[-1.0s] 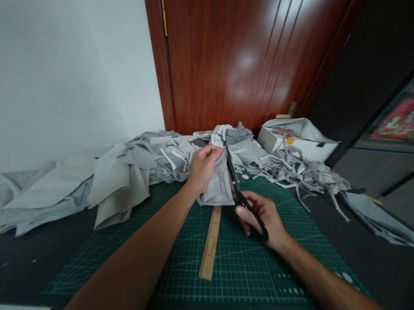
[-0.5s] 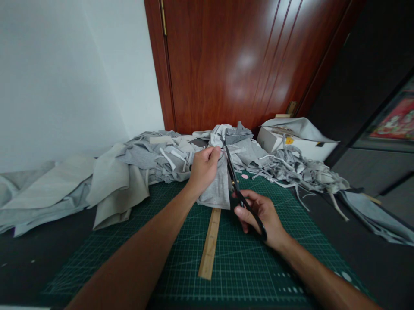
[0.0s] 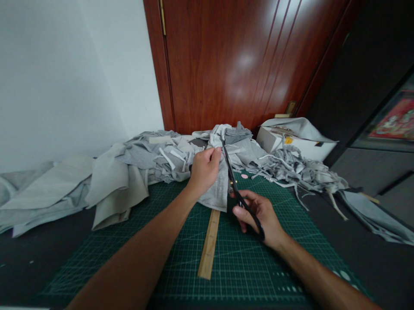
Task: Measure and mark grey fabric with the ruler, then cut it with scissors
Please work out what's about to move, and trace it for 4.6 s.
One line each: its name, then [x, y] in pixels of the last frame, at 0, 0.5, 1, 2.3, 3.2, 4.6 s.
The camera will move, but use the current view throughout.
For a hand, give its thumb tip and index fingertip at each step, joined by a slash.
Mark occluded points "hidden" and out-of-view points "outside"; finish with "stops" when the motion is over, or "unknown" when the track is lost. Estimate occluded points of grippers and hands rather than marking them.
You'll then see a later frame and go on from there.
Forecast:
black scissors: [235, 189] [237, 190] [236, 188] [258, 157] [258, 164] [253, 168]
small light grey fabric piece: [217, 187] [218, 187] [218, 188] [229, 180] [240, 203] [232, 183]
left hand: [220, 147]/[214, 165] [222, 148]/[215, 166] [222, 148]/[215, 166] [206, 153]/[209, 156] [261, 214]/[259, 198] [251, 189]/[249, 181]
right hand: [229, 211]/[230, 201] [231, 209]/[231, 200] [229, 208]/[230, 199] [253, 171]/[250, 164] [251, 176]/[251, 170] [245, 182]/[247, 174]

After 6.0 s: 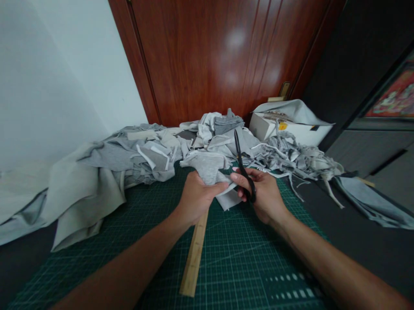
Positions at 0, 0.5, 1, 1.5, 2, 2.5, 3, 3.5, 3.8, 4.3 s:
black scissors: [241, 166] [238, 167] [244, 166] [239, 169] [238, 168] [244, 165] [240, 167] [239, 167] [237, 166] [223, 183]
small light grey fabric piece: [208, 167] [203, 165] [207, 166] [207, 166] [208, 170] [208, 168] [207, 166] [205, 168] [201, 164] [174, 144]
left hand: [233, 183]/[230, 173] [227, 175]/[220, 170] [235, 188]/[225, 168] [224, 183]/[213, 161] [232, 187]/[215, 161] [230, 192]/[213, 161] [230, 189]/[213, 159] [234, 189]/[210, 159] [231, 185]/[212, 157] [205, 161]/[181, 133]
right hand: [229, 177]/[235, 173] [227, 188]/[235, 172] [229, 179]/[238, 171] [227, 187]/[235, 172] [228, 190]/[238, 170] [232, 180]/[244, 168] [228, 186]/[238, 170] [228, 187]/[238, 169] [225, 189]/[232, 175] [219, 200]/[225, 201]

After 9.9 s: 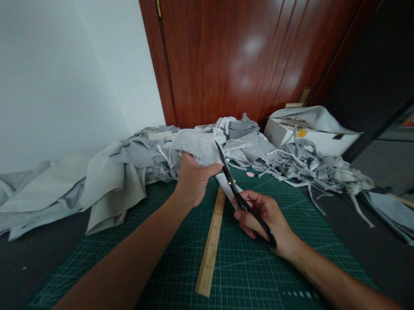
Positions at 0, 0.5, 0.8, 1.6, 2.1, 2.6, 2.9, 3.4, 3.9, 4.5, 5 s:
left hand: [224, 165]/[202, 138] [224, 161]/[201, 135] [224, 159]/[204, 134] [225, 164]/[204, 135] [227, 165]/[204, 140] [229, 165]/[205, 139] [227, 165]/[206, 139] [221, 158]/[201, 141] [225, 160]/[207, 141] [227, 163]/[211, 144] [227, 162]/[208, 140]

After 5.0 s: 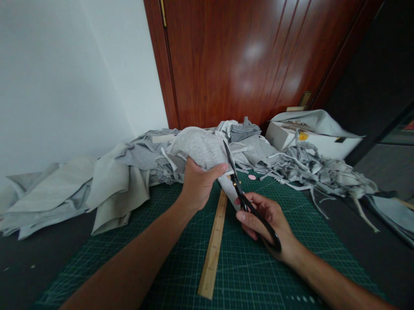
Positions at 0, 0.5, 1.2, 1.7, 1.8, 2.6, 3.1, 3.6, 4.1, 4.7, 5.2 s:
small light grey fabric piece: [202, 148] [203, 148] [204, 149] [207, 151] [207, 151] [208, 157] [213, 159] stops
left hand: [230, 165]/[212, 143] [229, 165]/[212, 144] [229, 165]/[212, 144] [232, 170]/[216, 151] [232, 170]/[215, 150] [220, 154]/[206, 138] [231, 164]/[214, 147] [231, 167]/[218, 154] stops

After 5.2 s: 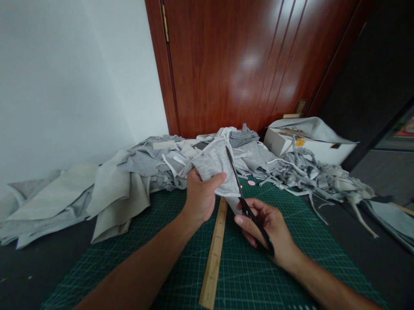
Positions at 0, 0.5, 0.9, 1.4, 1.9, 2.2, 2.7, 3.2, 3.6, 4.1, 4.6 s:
black scissors: [242, 197] [243, 197] [243, 197] [243, 197] [244, 195] [244, 194] [245, 193] [249, 191] [246, 193] [249, 188] [250, 188]
small light grey fabric piece: [216, 165] [219, 168] [219, 168] [219, 168] [221, 170] [221, 170] [223, 172] [230, 172] [230, 174] [230, 159] [226, 157]
left hand: [231, 174]/[220, 160] [234, 177]/[223, 165] [233, 177]/[223, 163] [233, 177]/[223, 164] [234, 180]/[226, 169] [234, 180]/[226, 168] [234, 182]/[228, 169] [218, 162]/[232, 189] [228, 156]/[222, 144] [236, 145]/[227, 142] [229, 136]/[227, 144]
right hand: [231, 223]/[239, 215] [233, 222]/[240, 213] [232, 222]/[239, 212] [232, 220]/[239, 211] [233, 220]/[240, 210] [232, 219]/[239, 210] [233, 217]/[240, 208] [238, 209]/[242, 203] [235, 214]/[240, 206] [238, 208]/[245, 202] [238, 209]/[246, 201]

